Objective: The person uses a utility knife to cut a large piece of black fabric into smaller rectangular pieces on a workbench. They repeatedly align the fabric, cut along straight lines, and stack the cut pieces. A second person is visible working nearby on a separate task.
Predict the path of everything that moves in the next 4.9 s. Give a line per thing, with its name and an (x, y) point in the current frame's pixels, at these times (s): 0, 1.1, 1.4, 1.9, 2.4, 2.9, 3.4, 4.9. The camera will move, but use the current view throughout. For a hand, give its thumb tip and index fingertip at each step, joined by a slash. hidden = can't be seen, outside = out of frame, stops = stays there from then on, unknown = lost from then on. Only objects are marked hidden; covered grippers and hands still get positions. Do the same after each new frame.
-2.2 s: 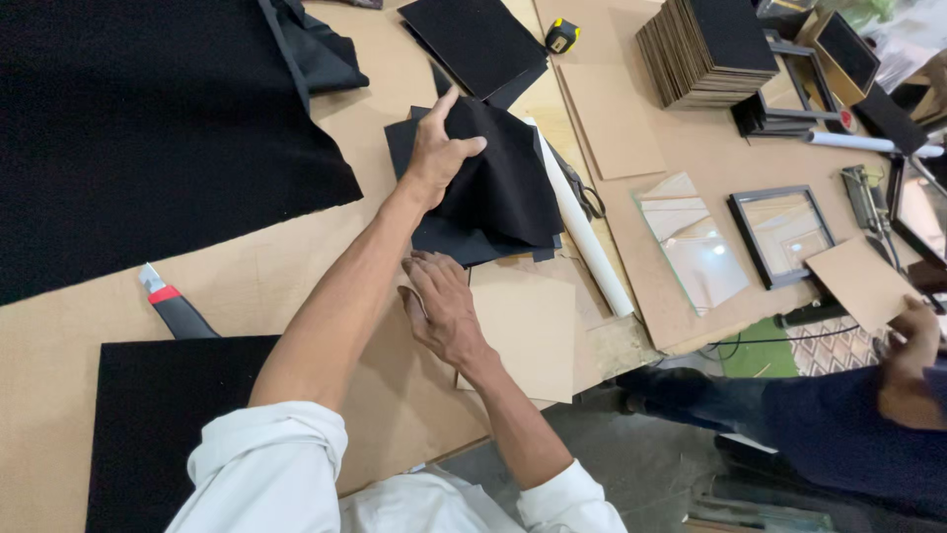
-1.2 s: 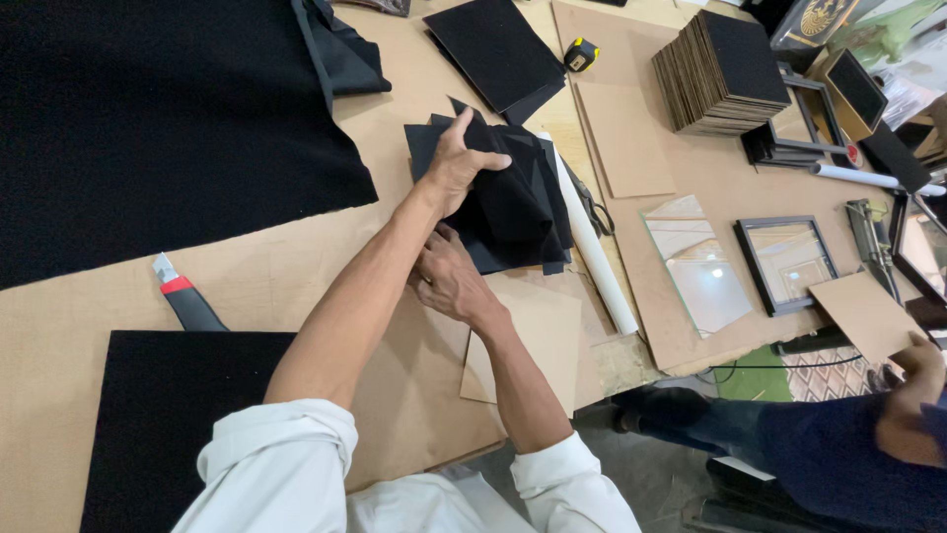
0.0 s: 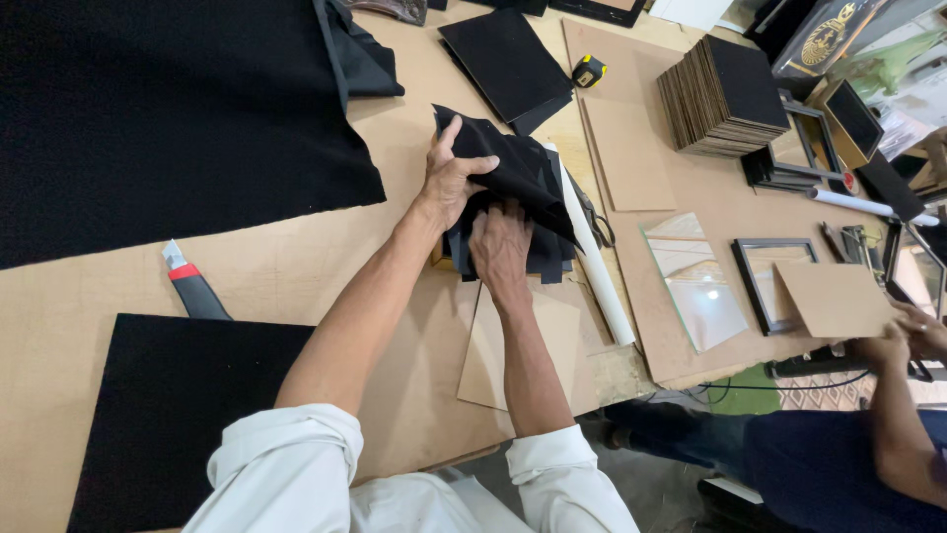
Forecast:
small black fabric pieces: (507, 167) (490, 204) (489, 198) stops
black square template board: (192, 419) (192, 419) (192, 419) (192, 419) (192, 419) (227, 416) (432, 404) (319, 381)
red and gray utility knife: (191, 284) (191, 284) (191, 284) (191, 284) (191, 284) (191, 284) (213, 293) (125, 224)
large black fabric sheet: (170, 111) (170, 111) (170, 111) (170, 111) (170, 111) (170, 111) (170, 111) outside
left hand: (497, 161)/(462, 112) (463, 209)/(443, 143) (460, 225)/(427, 163) (438, 222)/(406, 170) (86, 376)/(43, 362) (170, 426)/(124, 383) (235, 338)/(239, 316) (76, 251)/(81, 240)
right hand: (479, 214)/(487, 208) (521, 195)/(534, 192) (520, 168)/(545, 153) (552, 158)/(593, 125) (350, 417)/(364, 371) (366, 389)/(373, 359) (501, 443)/(511, 420) (299, 40)/outside

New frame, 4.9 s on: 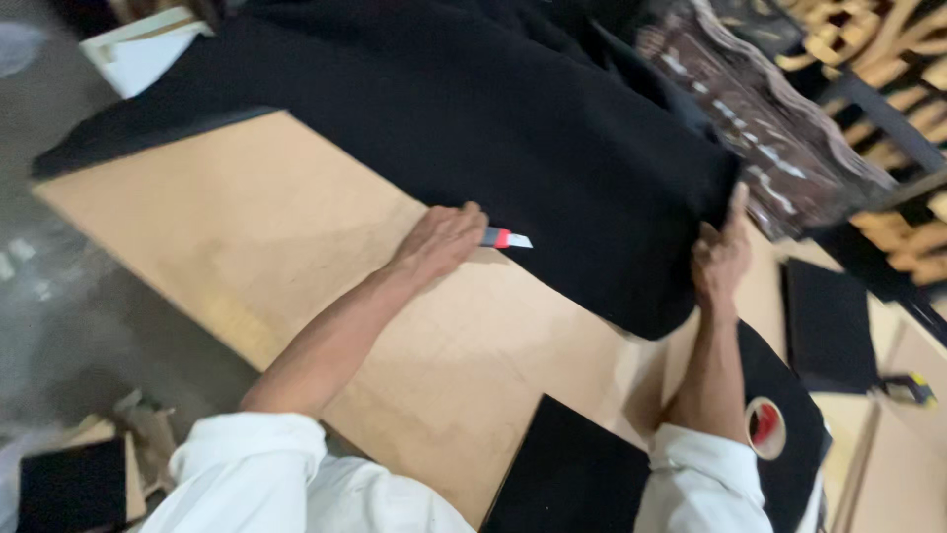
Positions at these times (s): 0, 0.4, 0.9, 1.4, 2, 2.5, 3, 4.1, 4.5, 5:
black square template board: (570, 481) (570, 481) (570, 481) (570, 481) (570, 481) (570, 481) (577, 506) (308, 279) (286, 266) (272, 270)
red and gray utility knife: (491, 237) (554, 235) (619, 290) (178, 259) (183, 305) (232, 402) (602, 374) (587, 352) stops
large black fabric sheet: (466, 126) (474, 118) (453, 142) (410, 150) (366, 158) (446, 193) stops
left hand: (461, 235)/(468, 230) (520, 235)/(523, 231) (598, 308)/(593, 303) (233, 278)/(192, 266) (230, 325)/(197, 297) (247, 431)/(290, 367) (576, 384)/(600, 366) (258, 291)/(269, 250) (246, 266)/(248, 236) (229, 255)/(233, 239)
right hand: (704, 217)/(746, 175) (766, 229)/(769, 218) (779, 241)/(784, 217) (613, 346)/(613, 300) (410, 368)/(421, 337) (488, 424)/(505, 400) outside (376, 376)/(414, 350) (356, 346)/(381, 318) (344, 357)/(370, 323)

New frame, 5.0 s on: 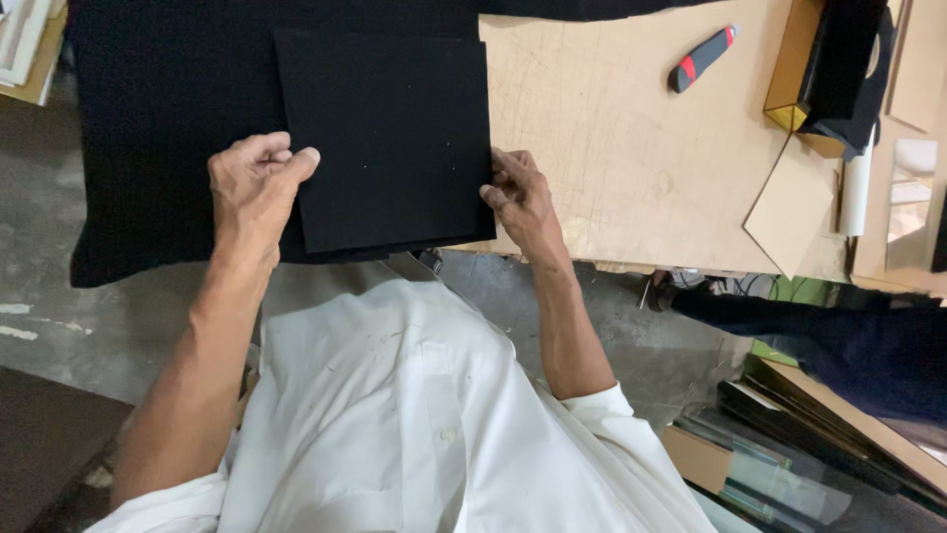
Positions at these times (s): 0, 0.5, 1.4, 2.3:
black square template board: (388, 142) (383, 145) (375, 121) (375, 120)
left hand: (311, 158)/(289, 140) (311, 157)/(288, 140) (296, 129)/(271, 114) (295, 131)/(276, 119)
right hand: (482, 191)/(482, 148) (478, 192)/(480, 148) (469, 163)/(476, 123) (467, 166)/(472, 124)

